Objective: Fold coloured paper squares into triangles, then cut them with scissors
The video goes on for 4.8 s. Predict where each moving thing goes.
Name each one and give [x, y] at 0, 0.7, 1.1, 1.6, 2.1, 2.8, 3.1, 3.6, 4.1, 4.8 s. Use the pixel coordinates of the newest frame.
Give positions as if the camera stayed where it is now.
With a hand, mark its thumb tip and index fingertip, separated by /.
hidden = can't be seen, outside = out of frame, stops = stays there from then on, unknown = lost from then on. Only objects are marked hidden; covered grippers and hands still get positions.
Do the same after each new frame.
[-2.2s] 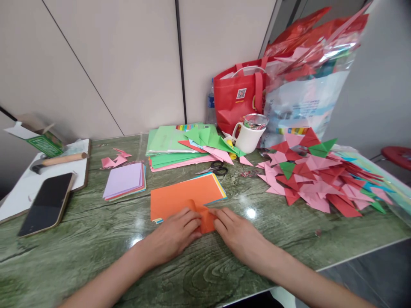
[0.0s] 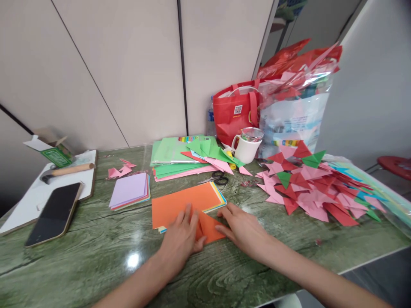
orange paper sheet: [205, 228] [211, 142] [212, 155] stops
orange paper sheet: [184, 201] [184, 201] [184, 201] [185, 196] [186, 196] [204, 222] [213, 230] stops
left hand: [198, 235]/[197, 214] [187, 216]/[186, 203] [185, 220]/[188, 211] [179, 218]/[188, 209] [179, 209]/[185, 205] [196, 246]/[204, 234] [198, 238]/[202, 230] [189, 256]/[199, 241] [189, 258]/[202, 240] [189, 244]/[200, 231]
right hand: [222, 226]/[221, 221] [228, 154]/[232, 153] [215, 169]/[214, 163] [202, 205]/[198, 203] [200, 203]/[198, 203] [229, 232]/[229, 236] [202, 247]/[206, 240] [200, 245]/[204, 227] [210, 229]/[197, 228] [215, 240]/[198, 227]

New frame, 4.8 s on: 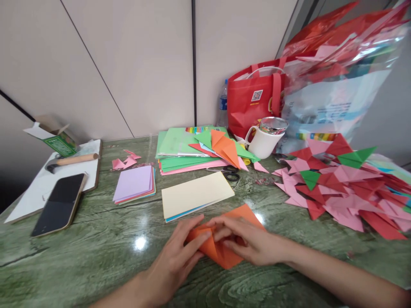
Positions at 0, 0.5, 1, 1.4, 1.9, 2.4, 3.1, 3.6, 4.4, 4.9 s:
orange paper sheet: [227, 240] [227, 241] [226, 237] [226, 240] [228, 245] stops
left hand: [197, 247]/[211, 235] [190, 262]/[205, 245] [193, 264]/[205, 248] [197, 269]/[206, 248] [203, 281]/[210, 252] [206, 276]/[210, 254] [205, 280]/[209, 258] [207, 279]/[210, 257] [198, 281]/[208, 256] [196, 281]/[207, 256]
right hand: [227, 245]/[208, 229] [222, 249]/[200, 241] [220, 243]/[208, 238] [220, 243]/[210, 236] [221, 244]/[209, 237] stops

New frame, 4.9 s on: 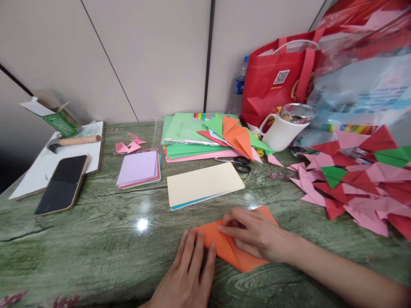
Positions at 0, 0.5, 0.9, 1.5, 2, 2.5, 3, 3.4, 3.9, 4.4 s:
orange paper sheet: [236, 240] [236, 240] [236, 239] [233, 229] [230, 223] [231, 225] [231, 223] [229, 222] [227, 226] [223, 227]
left hand: [200, 270]/[213, 246] [200, 270]/[213, 246] [202, 269]/[214, 246] [201, 253]/[200, 220] [201, 266]/[203, 224] outside/[225, 244] [202, 280]/[217, 240] [201, 265]/[206, 228] [200, 257]/[195, 230] [213, 234]/[222, 233]
right hand: [233, 236]/[218, 231] [235, 234]/[218, 230] [235, 232]/[217, 228] [228, 222]/[214, 220] [228, 217]/[212, 215] [224, 225]/[212, 218] [213, 235]/[213, 215] [217, 242]/[213, 216] [267, 217]/[257, 203] [247, 220]/[243, 212]

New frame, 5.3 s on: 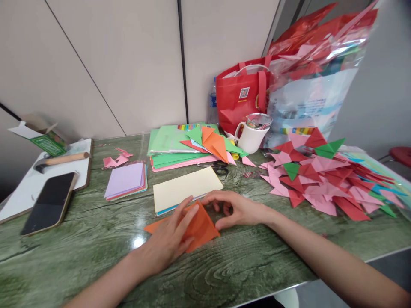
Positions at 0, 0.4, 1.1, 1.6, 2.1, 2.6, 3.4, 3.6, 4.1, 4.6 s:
left hand: [188, 234]/[198, 209] [193, 237]/[203, 232] [192, 238]/[211, 231] [196, 239]/[209, 231] [193, 239]/[211, 233] [194, 242]/[213, 232] [195, 247]/[207, 243] stops
right hand: [214, 231]/[201, 207] [218, 214]/[207, 198] [224, 232]/[212, 227] [221, 231]/[213, 227] [223, 238]/[213, 228] [219, 228]/[211, 229] [219, 231]/[205, 227] stops

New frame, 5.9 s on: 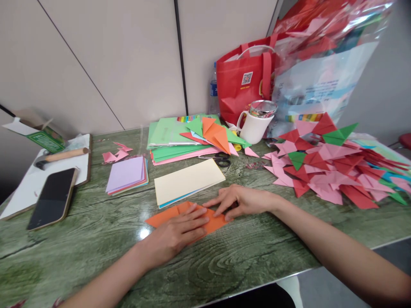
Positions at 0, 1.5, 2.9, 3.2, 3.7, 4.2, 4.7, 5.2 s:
orange paper sheet: [191, 222] [189, 223] [188, 221] [188, 221] [188, 220] [192, 233] [203, 157] [211, 134]
left hand: [197, 239]/[211, 235] [204, 237]/[216, 233] [198, 237]/[213, 232] [197, 237]/[211, 231] [198, 237]/[212, 234] [180, 228]/[195, 220] [163, 196]/[161, 186] [170, 200]/[170, 195]
right hand: [223, 224]/[212, 222] [220, 223]/[211, 222] [221, 222]/[205, 218] [217, 219]/[202, 215] [201, 211]/[191, 207] [208, 222]/[203, 215] [218, 154]/[220, 154] [205, 146]/[202, 145]

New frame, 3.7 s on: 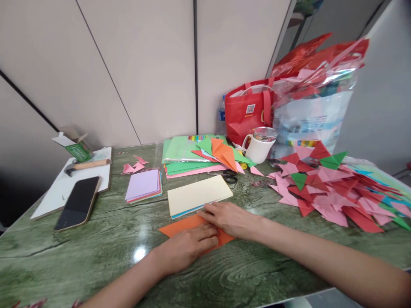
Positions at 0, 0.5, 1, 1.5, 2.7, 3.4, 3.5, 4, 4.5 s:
orange paper sheet: [200, 231] [205, 242] [214, 172] [222, 152] [220, 149] stops
cream paper sheet: [199, 194] [199, 194] [200, 196] [200, 194] [229, 241] [227, 242] [225, 242] [227, 245] [227, 247]
left hand: [210, 247]/[223, 246] [196, 234]/[210, 227] [179, 205]/[177, 196] [184, 210]/[184, 206] [196, 238]/[199, 232] [200, 264]/[212, 253] [200, 266]/[211, 254] [192, 266]/[206, 246] [193, 267]/[205, 248]
right hand: [212, 223]/[202, 218] [219, 234]/[214, 227] [229, 170]/[231, 170] [217, 163]/[214, 161] [208, 249]/[213, 249] [211, 265]/[198, 225] [210, 260]/[200, 227] [213, 247]/[204, 242] [212, 245]/[205, 241]

